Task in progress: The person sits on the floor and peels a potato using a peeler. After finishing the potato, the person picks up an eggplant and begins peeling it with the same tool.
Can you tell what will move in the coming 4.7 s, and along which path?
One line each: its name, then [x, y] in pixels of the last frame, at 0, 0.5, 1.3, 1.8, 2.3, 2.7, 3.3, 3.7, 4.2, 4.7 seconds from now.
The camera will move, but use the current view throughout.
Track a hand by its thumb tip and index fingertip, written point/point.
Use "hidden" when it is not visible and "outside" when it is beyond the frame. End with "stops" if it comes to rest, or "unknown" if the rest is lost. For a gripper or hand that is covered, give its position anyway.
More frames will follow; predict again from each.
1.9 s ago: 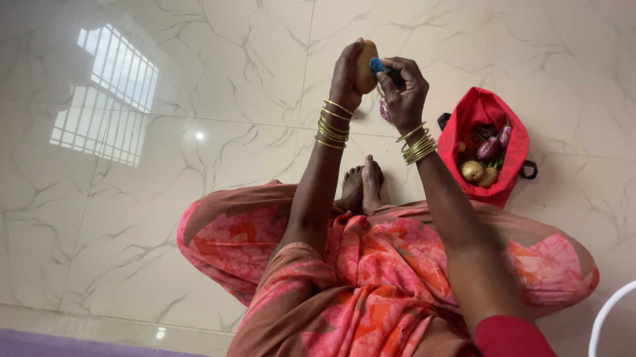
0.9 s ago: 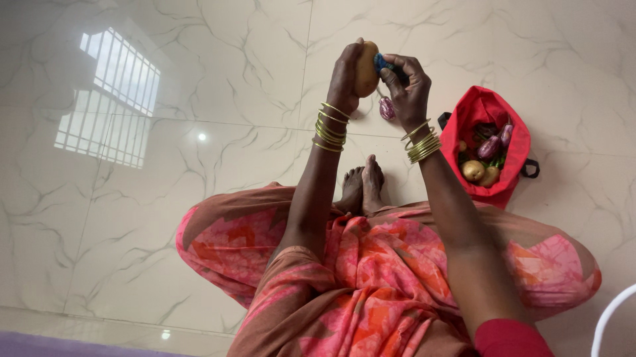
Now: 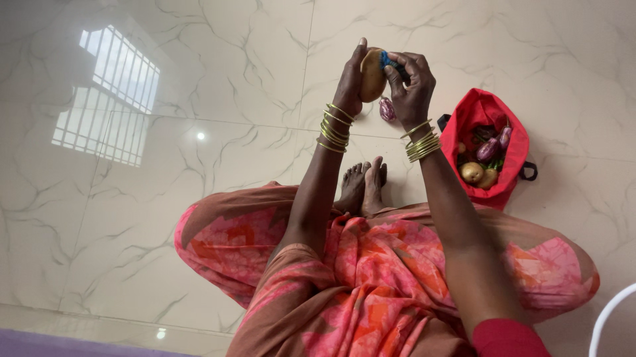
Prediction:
large oval potato: [373, 75] [350, 64] [337, 57] [366, 58] [368, 60] [382, 66] [380, 73] [367, 62] [380, 69] [376, 71]
small blue peeler: [388, 60] [362, 77] [341, 57] [381, 44] [370, 60] [397, 51] [390, 55] [387, 60] [397, 52] [387, 56]
left hand: [361, 41]/[380, 53] [329, 40]/[352, 46] [317, 32]/[336, 38] [351, 32]/[369, 37] [352, 34]/[371, 40] [372, 38]/[387, 41] [377, 46]/[389, 50] [354, 36]/[368, 38] [371, 44]/[382, 45] [373, 46]/[384, 47]
right hand: [386, 65]/[391, 54] [360, 82]/[364, 71] [345, 62]/[346, 51] [381, 48]/[384, 38] [372, 65]/[374, 53] [395, 56]/[398, 46] [391, 60]/[393, 49] [385, 67]/[388, 55] [396, 58]/[399, 46] [388, 62]/[389, 50]

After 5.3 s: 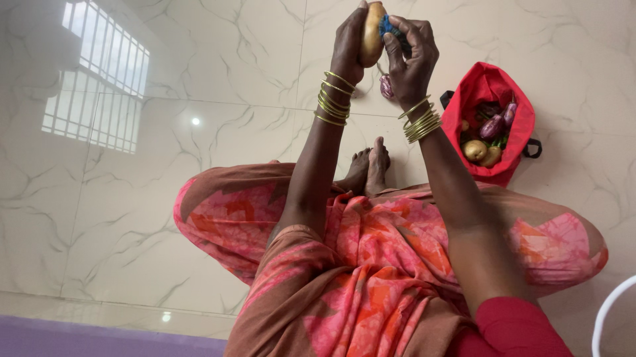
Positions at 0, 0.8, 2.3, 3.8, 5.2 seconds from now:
small blue peeler: [388, 27] [376, 35] [393, 26] [383, 28] [378, 36]
left hand: [361, 9]/[377, 11] [348, 6]/[368, 5] [369, 12]/[382, 14] [368, 15]/[383, 22] [355, 13]/[372, 18]
right hand: [387, 34]/[391, 20] [375, 41]/[377, 26] [392, 30]/[394, 17] [386, 37]/[387, 22] [376, 43]/[379, 29]

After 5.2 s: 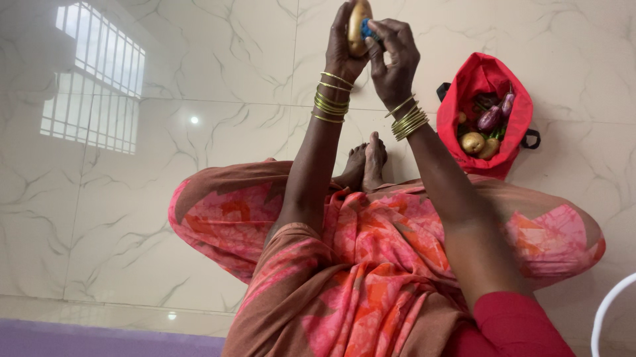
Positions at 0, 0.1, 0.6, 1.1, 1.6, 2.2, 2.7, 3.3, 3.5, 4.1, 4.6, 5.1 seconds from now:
large oval potato: [359, 27] [353, 26] [372, 35] [351, 24] [354, 22] [352, 16] [354, 9] [354, 16] [354, 17] [350, 22] [341, 21] [357, 25]
small blue peeler: [369, 29] [354, 37] [393, 14] [357, 32] [367, 28] [364, 30] [384, 14] [369, 23] [380, 18] [370, 22] [357, 32] [374, 23]
left hand: [346, 6]/[364, 11] [340, 5]/[358, 9] [365, 9]/[379, 12] [330, 1]/[349, 6] [329, 1]/[350, 5] outside outside outside [319, 1]/outside [319, 4]/[347, 0] [308, 4]/outside outside
right hand: [368, 36]/[370, 22] [359, 44]/[359, 29] [390, 20]/[393, 7] [359, 42]/[360, 27] [367, 38]/[370, 23] [365, 39]/[366, 25] [381, 24]/[385, 7] [371, 32]/[372, 16] [379, 24]/[382, 8] [372, 29]/[373, 13] [358, 41]/[360, 25] [374, 30]/[376, 16]

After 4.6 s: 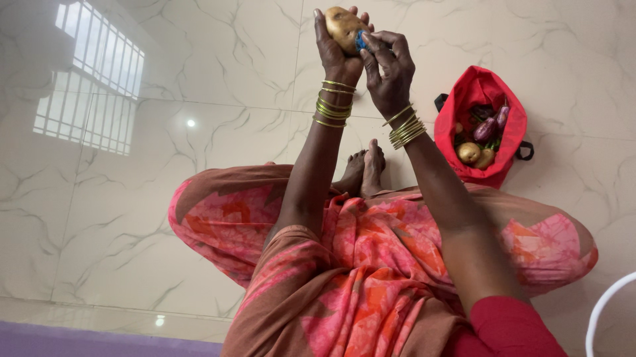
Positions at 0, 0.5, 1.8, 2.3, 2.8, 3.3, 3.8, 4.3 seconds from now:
large oval potato: [346, 30] [362, 34] [377, 51] [359, 38] [380, 46] [367, 32] [382, 44] [374, 32]
small blue peeler: [363, 41] [379, 32] [385, 26] [372, 39] [398, 25] [366, 41] [403, 20] [377, 32]
left hand: [315, 13]/[351, 10] [339, 7]/[364, 6] [375, 16]/[389, 30] [340, 10]/[370, 18] [368, 18]/[386, 27] [356, 8]/[372, 18] [374, 15]/[389, 27] [364, 11]/[372, 18]
right hand: [363, 49]/[366, 34] [378, 39]/[380, 25] [386, 34]/[387, 21] [374, 44]/[374, 30] [397, 29]/[399, 15] [368, 48]/[369, 33] [401, 26]/[403, 12] [378, 39]/[378, 25]

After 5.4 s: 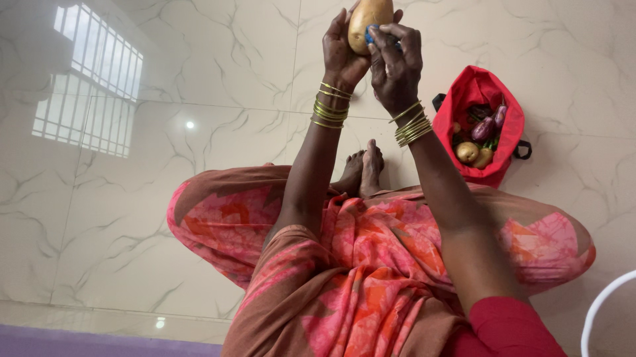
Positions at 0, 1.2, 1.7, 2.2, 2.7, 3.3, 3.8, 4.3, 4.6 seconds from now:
large oval potato: [369, 24] [368, 31] [379, 41] [366, 34] [381, 33] [371, 26] [388, 40] [366, 31] [378, 40]
small blue peeler: [371, 35] [367, 40] [385, 27] [367, 43] [393, 24] [365, 38] [409, 17] [359, 47] [385, 31]
left hand: [342, 12]/outside [353, 13]/[380, 13] [364, 15]/[386, 18] [355, 12]/[369, 20] [361, 16]/[373, 8] [350, 17]/[374, 14] [374, 20]/[392, 18] [347, 15]/[373, 21] [367, 18]/[383, 25]
right hand: [372, 43]/[372, 28] [369, 44]/[366, 31] [387, 29]/[386, 17] [369, 48]/[365, 35] [394, 29]/[395, 16] [362, 51]/[360, 37] [406, 24]/[409, 11] [358, 59]/[352, 45] [383, 35]/[383, 23]

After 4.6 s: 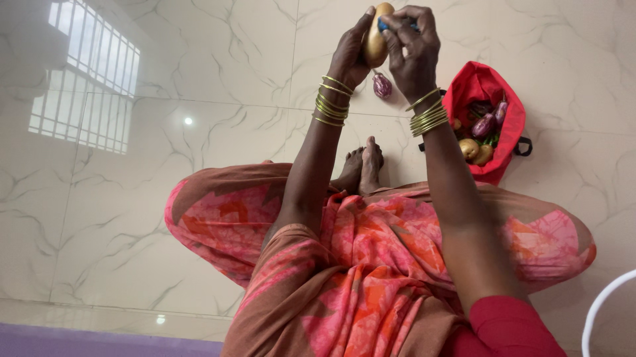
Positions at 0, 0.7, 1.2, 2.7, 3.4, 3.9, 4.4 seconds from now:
small blue peeler: [385, 26] [375, 31] [401, 14] [361, 42] [372, 37] [384, 25] [378, 29]
left hand: [367, 12]/[383, 20] [359, 9]/[384, 15] [361, 10]/[380, 3] [351, 11]/[378, 17] [359, 14]/[375, 20] [365, 9]/[381, 16] [360, 9]/[381, 16]
right hand: [383, 30]/[383, 17] [375, 37]/[373, 24] [400, 20]/[400, 8] [357, 52]/[353, 38] [370, 40]/[371, 28] [383, 29]/[383, 15] [375, 35]/[378, 19]

